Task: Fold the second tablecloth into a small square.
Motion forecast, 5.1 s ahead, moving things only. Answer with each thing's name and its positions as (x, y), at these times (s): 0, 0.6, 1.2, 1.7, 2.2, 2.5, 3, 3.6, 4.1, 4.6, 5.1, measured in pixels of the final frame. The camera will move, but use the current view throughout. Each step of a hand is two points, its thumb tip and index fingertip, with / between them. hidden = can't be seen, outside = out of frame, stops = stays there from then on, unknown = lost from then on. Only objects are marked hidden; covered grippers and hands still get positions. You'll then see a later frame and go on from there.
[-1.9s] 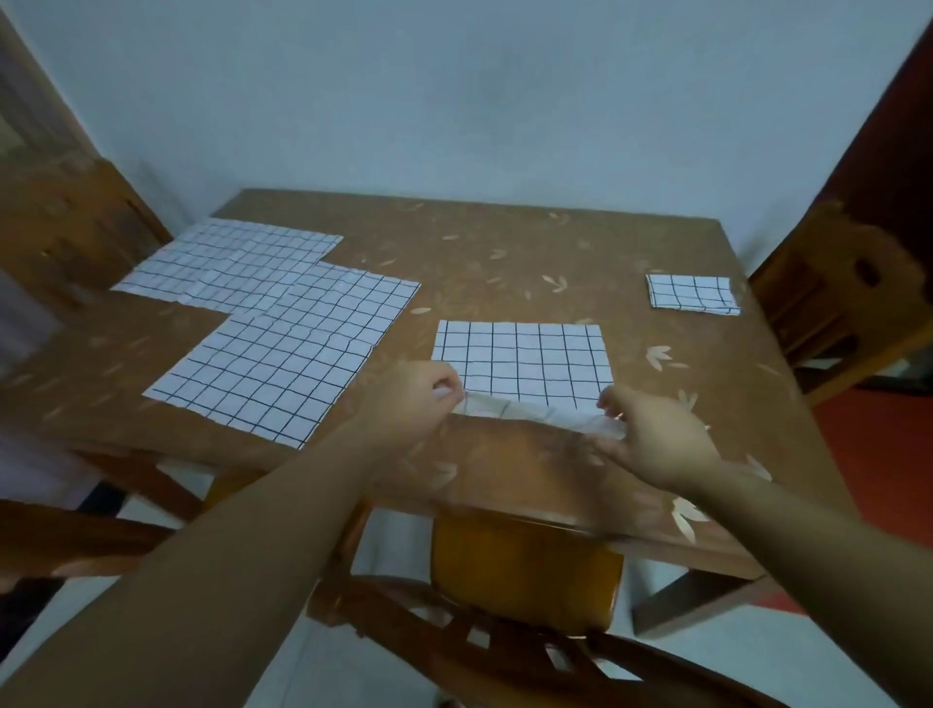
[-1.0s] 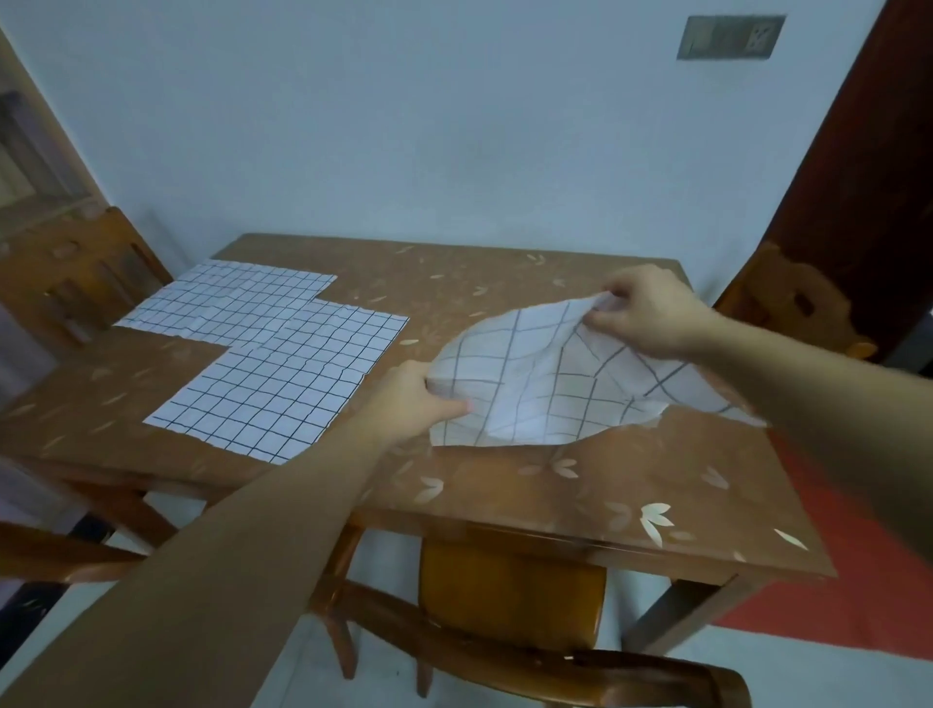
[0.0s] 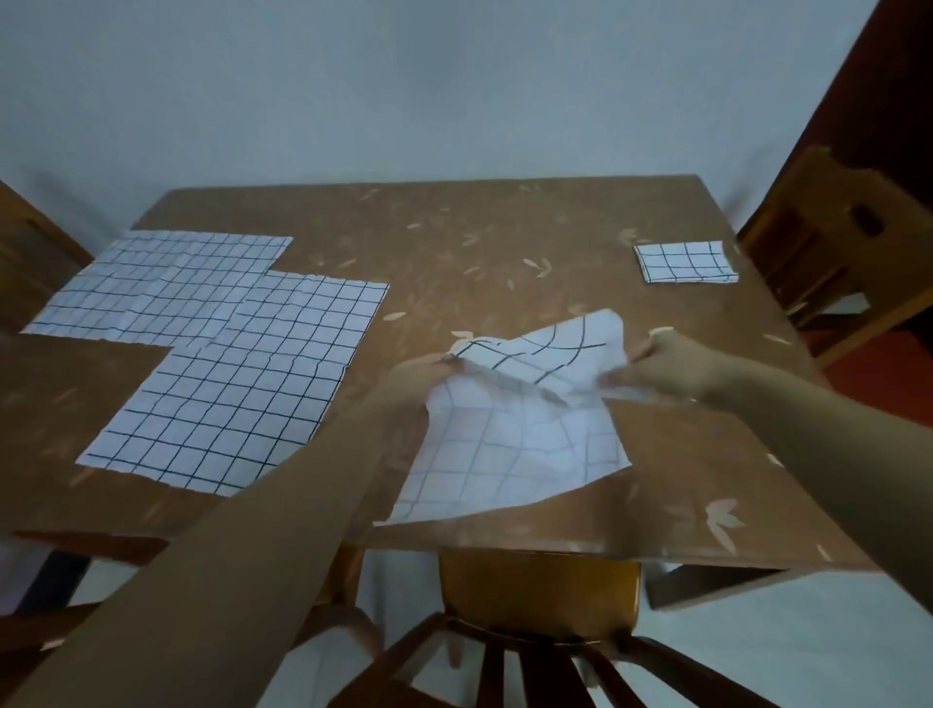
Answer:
white grid-pattern cloth: (513, 418) (514, 393) (529, 362) (529, 336) (526, 385) (526, 427) (550, 431) (548, 420) (527, 409) (527, 403) (541, 414)
left hand: (461, 366)/(466, 367) (440, 337)/(452, 342) (458, 385)/(454, 387) (453, 396)/(459, 392) (439, 419)/(422, 410) (440, 481)/(435, 463) (442, 494)/(434, 508) (434, 433)/(435, 431) (431, 405)/(433, 408) (435, 391)/(432, 389) (456, 413)/(445, 385)
right hand: (599, 376)/(628, 384) (594, 370)/(590, 376) (602, 401)/(596, 398) (608, 396)/(597, 392) (617, 421)/(643, 425) (633, 490)/(636, 471) (677, 504)/(679, 508) (657, 440)/(654, 443) (616, 379)/(620, 406) (608, 420)/(604, 417) (625, 405)/(629, 415)

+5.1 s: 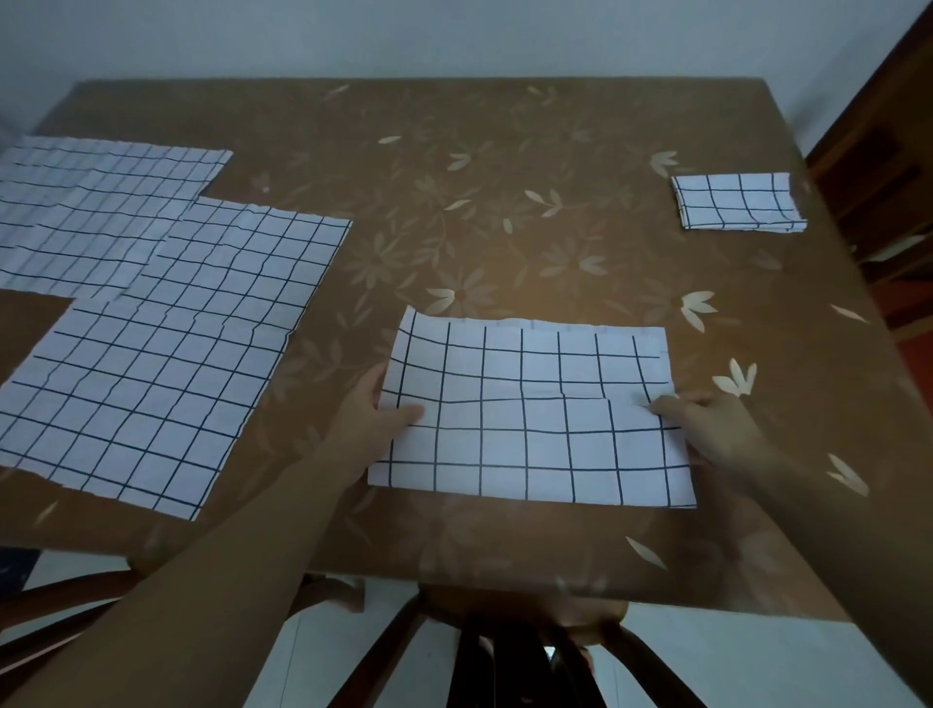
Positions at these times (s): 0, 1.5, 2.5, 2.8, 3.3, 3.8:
left hand: (423, 406)/(411, 366) (422, 386)/(412, 350) (501, 431)/(492, 382) (496, 430)/(487, 380) (498, 437)/(483, 385) (496, 440)/(481, 387)
right hand: (645, 405)/(649, 416) (661, 398)/(670, 418) (631, 378)/(650, 384) (508, 438)/(512, 397) (511, 451)/(525, 415) (531, 442)/(537, 395)

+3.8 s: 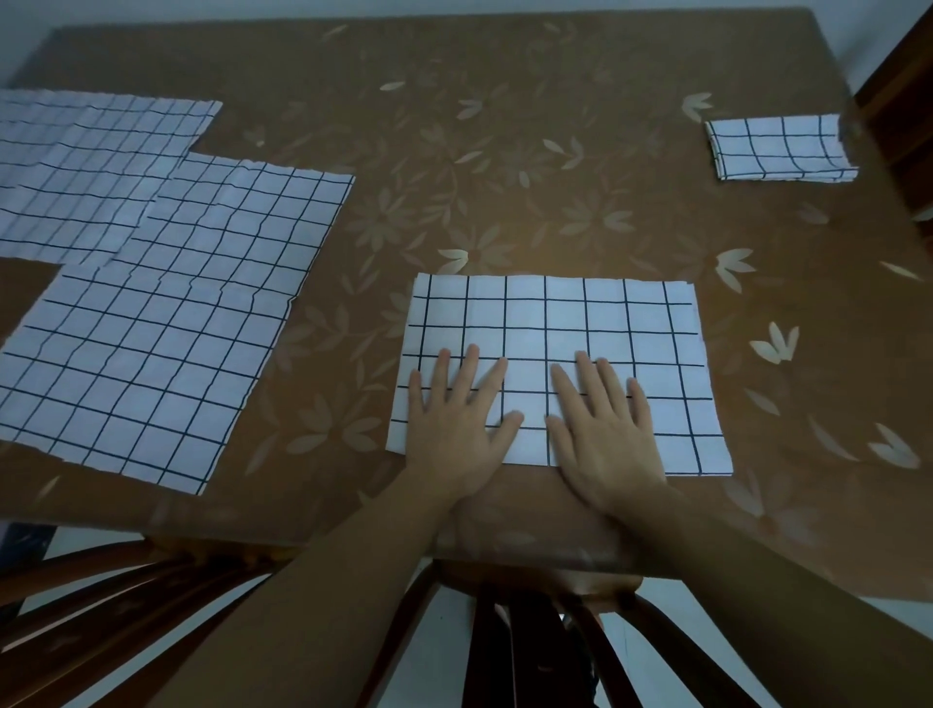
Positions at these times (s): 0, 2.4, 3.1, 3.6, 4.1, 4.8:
white grid-pattern cloth: (557, 371) (526, 323) (556, 390) (574, 378) (622, 366) (601, 399)
left hand: (517, 410)/(499, 355) (420, 399)/(432, 373) (464, 385)/(457, 396) (472, 388)/(413, 293) (485, 382)/(492, 321) (530, 334)/(552, 329)
right hand: (554, 412)/(559, 363) (596, 408)/(580, 382) (655, 343)/(656, 329) (702, 306)/(726, 225) (745, 276)/(746, 258) (664, 380)/(642, 307)

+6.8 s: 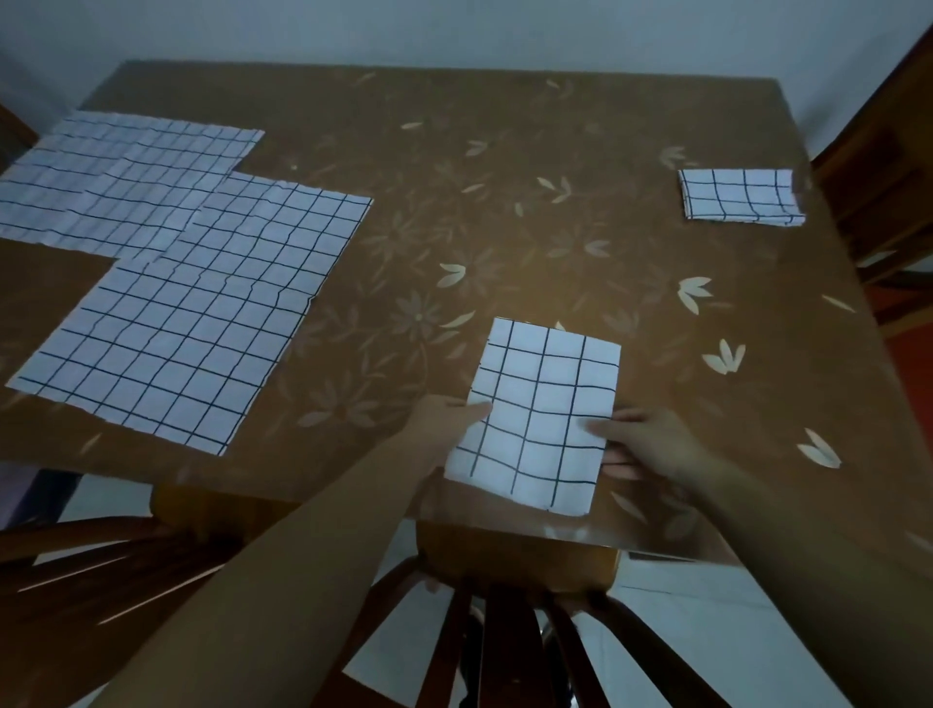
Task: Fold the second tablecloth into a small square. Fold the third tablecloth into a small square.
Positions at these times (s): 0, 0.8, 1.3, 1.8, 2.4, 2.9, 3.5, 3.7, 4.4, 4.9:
white grid-pattern cloth: (536, 415) (552, 370) (558, 303) (563, 345) (536, 456) (557, 433) stops
left hand: (497, 398)/(486, 411) (492, 333)/(501, 328) (490, 278)/(486, 269) (493, 284)/(495, 296) (485, 433)/(476, 383) (437, 399)/(436, 375) (35, 426)/(35, 350) outside (18, 385)/(44, 340) (67, 440)/(83, 361)
right hand: (584, 424)/(586, 424) (627, 348)/(623, 356) (652, 292)/(658, 300) (658, 293)/(652, 307) (602, 439)/(613, 405) (549, 414)/(566, 350) (199, 433)/(247, 344) (94, 442)/(154, 359) (82, 378)/(144, 329) (94, 467)/(161, 380)

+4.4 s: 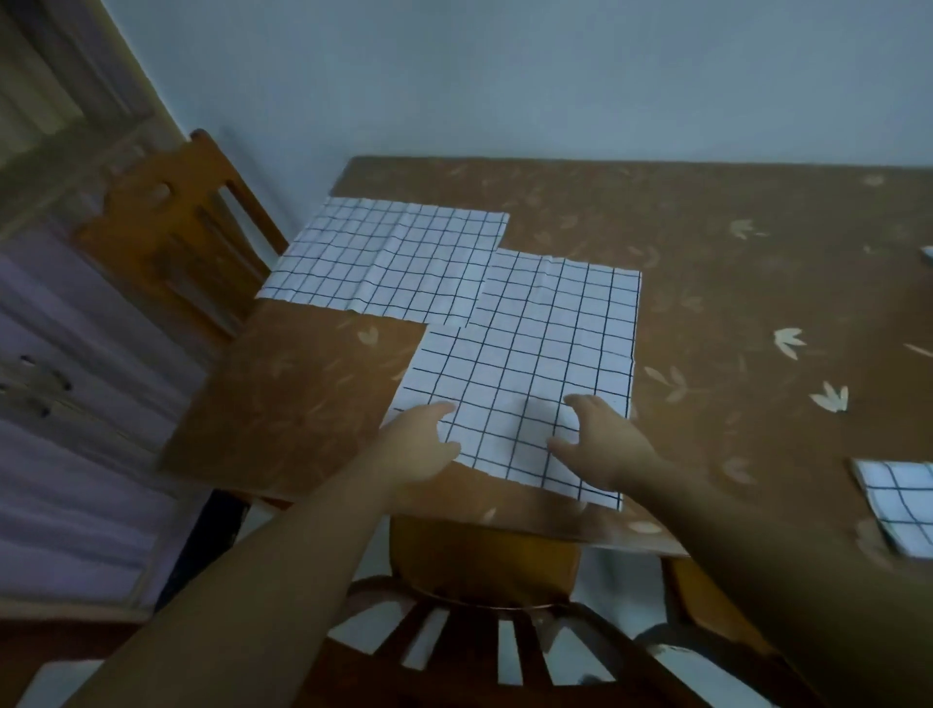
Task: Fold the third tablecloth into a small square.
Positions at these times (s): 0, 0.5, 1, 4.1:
white grid-pattern cloth: (525, 368) (525, 365) (528, 401) (560, 466)
left hand: (458, 439)/(453, 398) (468, 493)/(447, 417) (436, 502)/(439, 488) (571, 468)/(547, 416)
right hand: (544, 434)/(565, 388) (516, 520)/(545, 436) (612, 558)/(585, 508) (696, 390)/(691, 397)

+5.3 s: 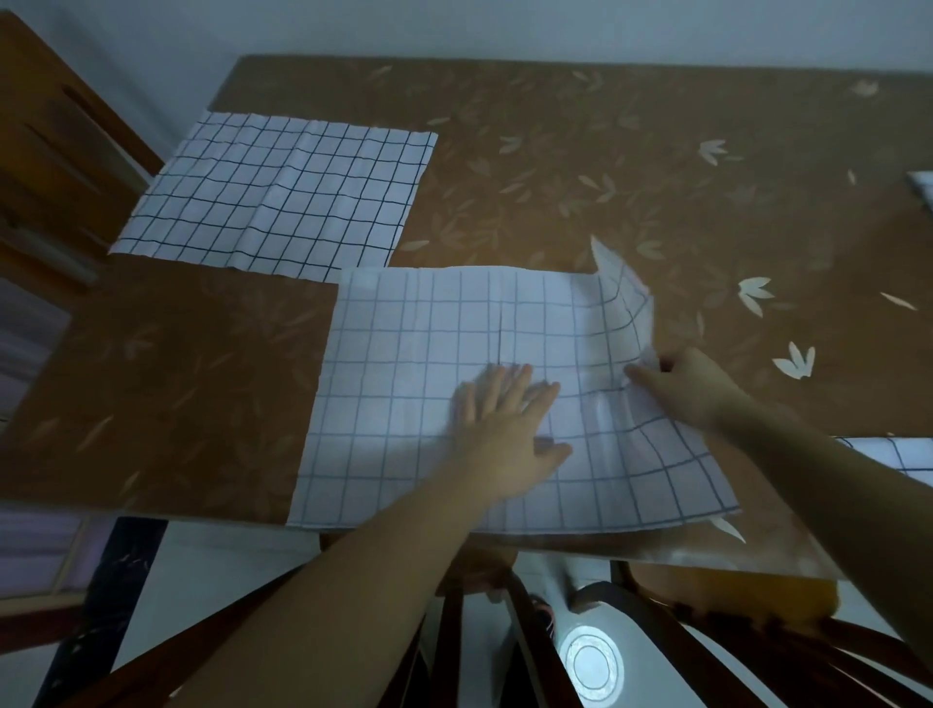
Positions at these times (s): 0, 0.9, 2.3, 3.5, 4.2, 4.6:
white grid-pattern cloth: (503, 394) (427, 390) (383, 401) (389, 400) (388, 389) (390, 385)
left hand: (568, 435)/(555, 373) (485, 325)/(521, 370) (307, 399)/(305, 339) (363, 413)/(346, 362) (472, 481)/(474, 417) (476, 554)/(485, 468)
right hand: (627, 368)/(643, 402) (479, 326)/(490, 372) (354, 337)/(364, 293) (356, 364)/(371, 325) (447, 336)/(453, 301) (446, 335)/(452, 300)

